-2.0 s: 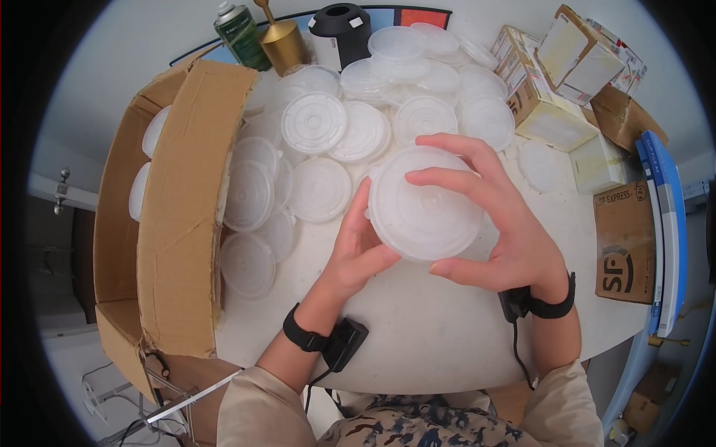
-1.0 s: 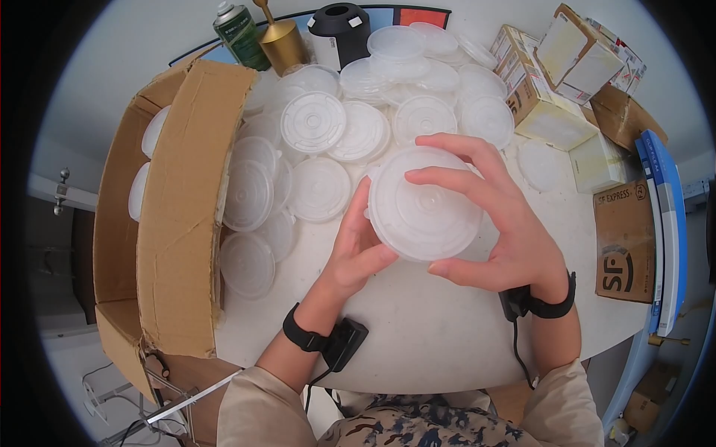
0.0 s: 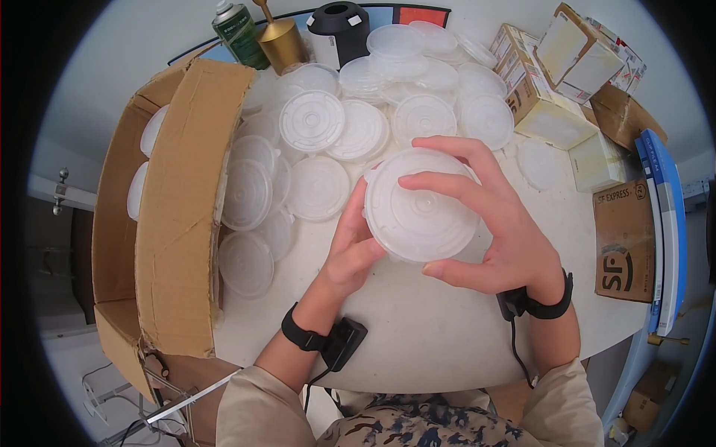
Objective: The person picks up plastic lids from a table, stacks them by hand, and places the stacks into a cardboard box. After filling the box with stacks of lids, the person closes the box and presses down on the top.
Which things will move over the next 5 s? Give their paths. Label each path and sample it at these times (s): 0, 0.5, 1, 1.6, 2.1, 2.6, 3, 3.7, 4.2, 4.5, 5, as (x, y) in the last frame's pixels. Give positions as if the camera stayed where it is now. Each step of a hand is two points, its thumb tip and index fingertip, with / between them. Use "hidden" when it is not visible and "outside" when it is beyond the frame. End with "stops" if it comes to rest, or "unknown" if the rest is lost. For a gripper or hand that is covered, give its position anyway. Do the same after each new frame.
tall stack of translucent plastic lids: (422, 206) (429, 199) (430, 196) (421, 197) (373, 169) (359, 198) (189, 233) (101, 232) (149, 280) stops
right hand: (431, 264)/(411, 186) (441, 259)/(423, 171) (439, 250)/(424, 172) (441, 262)/(435, 164) (442, 269)/(464, 125) (466, 285)/(483, 142) (429, 363)/(442, 194) (408, 321)/(373, 239) (412, 308)/(377, 239) (416, 310)/(379, 246) (422, 313)/(384, 251)

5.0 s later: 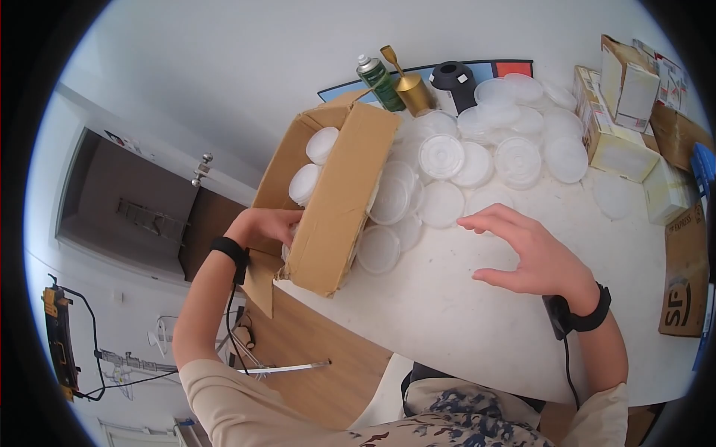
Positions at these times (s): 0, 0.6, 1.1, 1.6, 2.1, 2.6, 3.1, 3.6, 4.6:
tall stack of translucent plastic lids: (290, 241) (290, 233) (290, 238) (298, 213) (294, 229) (287, 227) stops
short stack of translucent plastic lids: (378, 249) (378, 249) (378, 249) (378, 249) (378, 249) (378, 249) (386, 244) (399, 231) (447, 264)
small bunch of ribbed plastic lids: (389, 198) (389, 198) (389, 198) (389, 198) (389, 198) (389, 198) (389, 198) (394, 182) (422, 206)
left hand: (300, 259)/(321, 226) (287, 241)/(306, 210) (302, 236)/(303, 224) (305, 250)/(316, 231) (287, 230)/(295, 214) (408, 288)/(389, 247) (404, 267)/(378, 219) (412, 244)/(377, 198) (453, 289)/(446, 223)
right hand: (484, 276)/(464, 225) (481, 274)/(462, 226) (481, 274)/(462, 229) (485, 273)/(467, 229) (488, 280)/(470, 236) (486, 264)/(473, 224) (502, 259)/(489, 218) (504, 259)/(494, 219) (506, 262)/(495, 223)

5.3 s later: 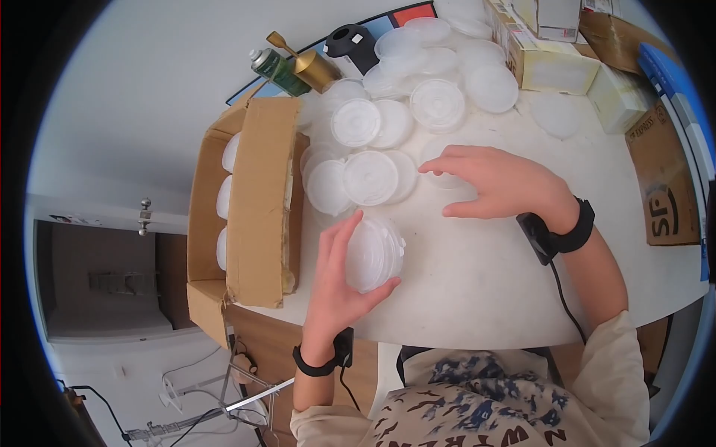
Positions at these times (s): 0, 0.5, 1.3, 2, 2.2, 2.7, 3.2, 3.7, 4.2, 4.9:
short stack of translucent plastic lids: (371, 253) (370, 253) (430, 164) (428, 154) (420, 155) (381, 161) (381, 165) (394, 166) (384, 172) (389, 171)
clear round plastic lid: (445, 161) (445, 161) (445, 161) (445, 161) (445, 161) (445, 161) (462, 166) (474, 160) (471, 146) (476, 129)
left hand: (390, 280)/(361, 212) (382, 278)/(360, 221) (445, 202)/(420, 110) (451, 188)/(383, 125) (439, 185)/(385, 129) (338, 167)/(379, 123) (336, 164)/(391, 127) (339, 157)/(398, 122) (332, 161)/(384, 122) (335, 158)/(390, 122)
right hand: (452, 210)/(427, 171) (454, 214)/(429, 175) (445, 183)/(410, 114) (455, 143)/(427, 128) (450, 148)/(422, 129) (476, 133)/(471, 106) (445, 182)/(437, 130) (449, 186)/(435, 133) (457, 165)/(450, 121) (465, 141)/(464, 109)

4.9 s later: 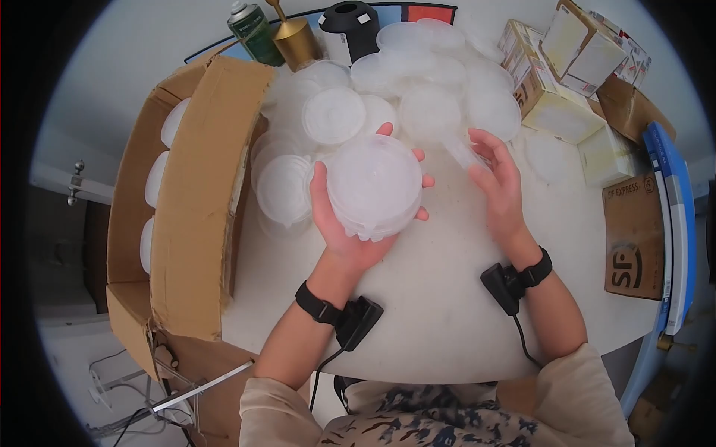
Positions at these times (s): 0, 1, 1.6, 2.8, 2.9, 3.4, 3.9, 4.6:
short stack of translucent plastic lids: (375, 187) (376, 187) (405, 195) (420, 203) (419, 202) (426, 205) stops
clear round plastic lid: (462, 152) (471, 151) (479, 147) (470, 152) (468, 155) (442, 188) (444, 196) (456, 188)
left hand: (311, 157)/(387, 126) (322, 159)/(395, 128) (351, 153)/(419, 143) (396, 164)/(439, 165) (396, 165)/(440, 168) (390, 162)/(437, 172) (389, 163)/(433, 171) (388, 167)/(431, 175)
right hand: (464, 169)/(471, 133) (472, 163)/(472, 134) (494, 156)/(481, 130) (492, 166)/(468, 134) (483, 171)/(465, 137) (444, 233)/(444, 157) (445, 246)/(437, 160) (453, 245)/(439, 151)

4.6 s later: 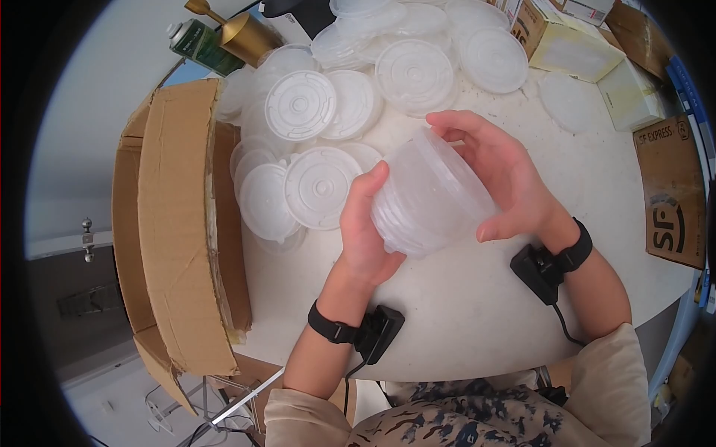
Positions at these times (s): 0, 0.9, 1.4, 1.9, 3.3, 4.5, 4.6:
short stack of translucent plastic lids: (425, 199) (432, 207) (430, 213) (487, 119) (479, 112) (457, 121) (436, 147)
small bunch of ribbed plastic lids: (323, 188) (323, 188) (323, 188) (323, 188) (370, 180) (339, 176) (334, 183)
left hand: (368, 156)/(429, 150) (394, 153)/(449, 158) (395, 165)/(445, 167) (426, 196)/(412, 126) (407, 194)/(376, 131) (366, 172)/(286, 130) (373, 183)/(281, 134)
right hand: (467, 243)/(428, 121) (451, 261)/(411, 155) (448, 261)/(403, 163) (483, 175)/(461, 82) (481, 155)/(456, 83) (461, 169)/(462, 83) (447, 196)/(443, 95)

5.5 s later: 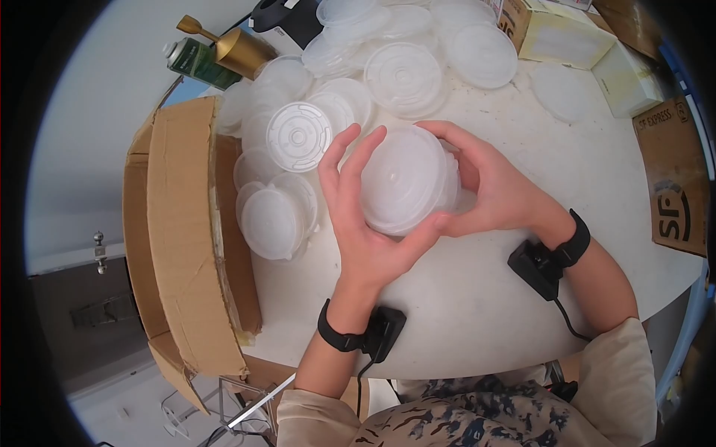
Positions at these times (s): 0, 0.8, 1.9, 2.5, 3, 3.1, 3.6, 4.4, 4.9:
short stack of translucent plastic lids: (421, 179) (418, 173) (416, 173) (416, 167) (420, 159) (420, 158) (421, 162) (422, 159) (415, 156)
small bunch of ribbed plastic lids: (401, 179) (396, 165) (389, 159) (395, 156) (400, 147) stops
left hand: (441, 214)/(385, 134) (417, 195)/(387, 139) (404, 188)/(375, 137) (414, 192)/(387, 140) (400, 185)/(391, 139) (401, 184)/(391, 139) (440, 213)/(389, 127) (433, 210)/(393, 134) (431, 208)/(390, 137)
right hand: (433, 231)/(410, 133) (435, 222)/(414, 123) (433, 221)/(410, 124) (432, 214)/(415, 120) (436, 193)/(420, 111) (437, 192)/(419, 111) (440, 188)/(421, 108) (440, 189)/(425, 110) (443, 194)/(419, 101)

